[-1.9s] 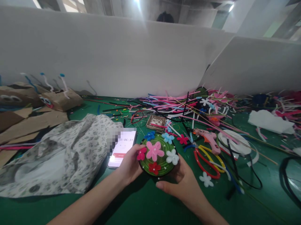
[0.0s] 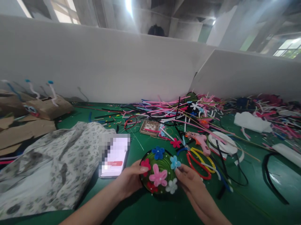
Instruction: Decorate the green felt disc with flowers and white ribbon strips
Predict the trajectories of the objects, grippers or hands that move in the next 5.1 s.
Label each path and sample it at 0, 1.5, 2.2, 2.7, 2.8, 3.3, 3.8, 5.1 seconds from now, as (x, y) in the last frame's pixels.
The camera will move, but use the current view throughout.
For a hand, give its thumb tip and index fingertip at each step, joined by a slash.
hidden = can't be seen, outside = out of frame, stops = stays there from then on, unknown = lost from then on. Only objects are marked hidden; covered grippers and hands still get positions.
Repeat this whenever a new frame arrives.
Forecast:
green felt disc with flowers: (159, 171) (152, 156) (149, 152) (149, 152) (149, 152) (149, 154) (153, 160) (148, 156)
pink glue gun: (200, 141) (200, 139) (186, 148) (184, 149) (184, 149) (186, 150) (205, 137) (206, 137)
left hand: (148, 169)/(157, 163) (151, 158)/(151, 152) (151, 159)/(149, 150) (150, 158)/(150, 146) (150, 157)/(149, 146) (148, 160)/(149, 148) (151, 166)/(153, 154) (141, 155)/(148, 147)
right hand: (174, 169)/(174, 172) (194, 137)/(202, 135) (189, 155)/(191, 142) (186, 152)/(188, 144) (185, 152)/(187, 144) (186, 152)/(187, 143) (200, 133)/(206, 131) (151, 123)/(152, 120)

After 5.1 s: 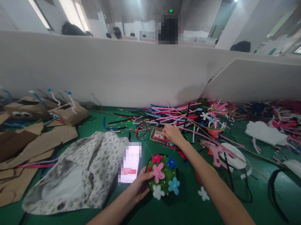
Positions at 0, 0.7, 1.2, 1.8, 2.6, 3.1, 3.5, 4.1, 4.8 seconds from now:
green felt disc with flowers: (162, 174) (160, 172) (160, 170) (160, 171) (165, 180) (167, 184) (168, 188) (168, 193) (168, 195)
left hand: (156, 174)/(161, 164) (156, 171)/(161, 163) (156, 170)/(161, 162) (156, 171)/(160, 161) (164, 185)/(167, 171) (167, 189)/(169, 175) (170, 197)/(172, 180) (167, 197)/(170, 184) (168, 200)/(171, 187)
right hand: (161, 133)/(162, 129) (169, 164)/(166, 165) (174, 168)/(165, 162) (173, 171)/(165, 166) (181, 177)/(180, 173) (204, 175)/(199, 172) (189, 173)/(188, 174) (176, 179)/(176, 168) (184, 181)/(186, 170)

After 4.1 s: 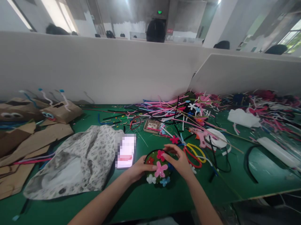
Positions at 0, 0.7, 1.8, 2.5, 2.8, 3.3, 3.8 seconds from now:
green felt disc with flowers: (159, 167) (159, 169) (159, 172) (155, 153) (158, 153) (155, 148) (156, 148)
left hand: (157, 169)/(160, 161) (158, 172)/(161, 164) (157, 175)/(162, 166) (148, 150)/(155, 148) (146, 148)/(156, 149) (154, 155)/(153, 147) (154, 156)/(154, 147)
right hand: (164, 155)/(165, 148) (172, 157)/(173, 150) (176, 149)/(179, 149) (172, 150)/(169, 149) (168, 154)/(164, 153) (180, 150)/(180, 150) (162, 155)/(165, 155)

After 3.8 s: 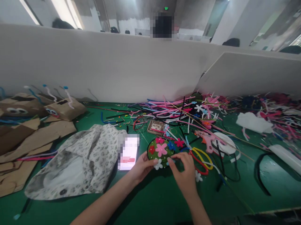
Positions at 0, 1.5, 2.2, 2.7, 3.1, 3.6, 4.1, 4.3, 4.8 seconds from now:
green felt disc with flowers: (161, 153) (162, 156) (162, 157) (163, 157) (163, 157) (178, 154) (162, 162) (161, 162) (163, 167)
left hand: (159, 161)/(159, 151) (162, 165)/(161, 153) (162, 166)/(161, 154) (162, 167)/(161, 153) (160, 169)/(159, 154) (162, 170)/(161, 148) (160, 167)/(161, 154) (160, 166)/(160, 153) (161, 172)/(161, 154)
right hand: (168, 161)/(171, 160) (180, 158)/(180, 160) (172, 159)/(173, 162) (199, 158)/(201, 154) (194, 160)/(194, 158) (179, 165)/(179, 158) (177, 180)/(169, 171) (197, 177)/(186, 168) (202, 179)/(203, 177)

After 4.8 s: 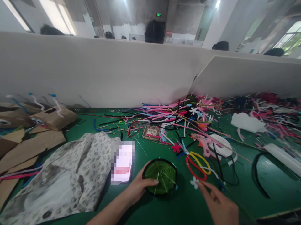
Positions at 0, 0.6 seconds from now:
green felt disc with flowers: (160, 177) (152, 141)
left hand: (158, 183)/(157, 162) (150, 136)/(151, 130)
right hand: (201, 188)/(202, 184) (204, 157)/(197, 148)

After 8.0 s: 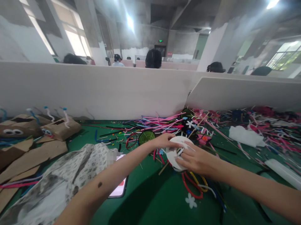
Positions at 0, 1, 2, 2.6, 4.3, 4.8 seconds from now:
white ribbon spool: (180, 152) (171, 96) (156, 111) (162, 119) stops
white ribbon strip: hidden (176, 124) hidden (153, 175) (149, 160) (142, 162)
red and yellow scissors: (194, 182) (194, 182) (194, 182) (194, 182) (193, 174) (203, 168)
left hand: (183, 147)/(178, 145) (174, 85)/(173, 84) (160, 109)/(167, 101) (158, 184)/(158, 187) (153, 155)/(149, 148) (145, 158)/(148, 154)
right hand: (186, 162)/(176, 161) (178, 149)/(176, 131) unknown

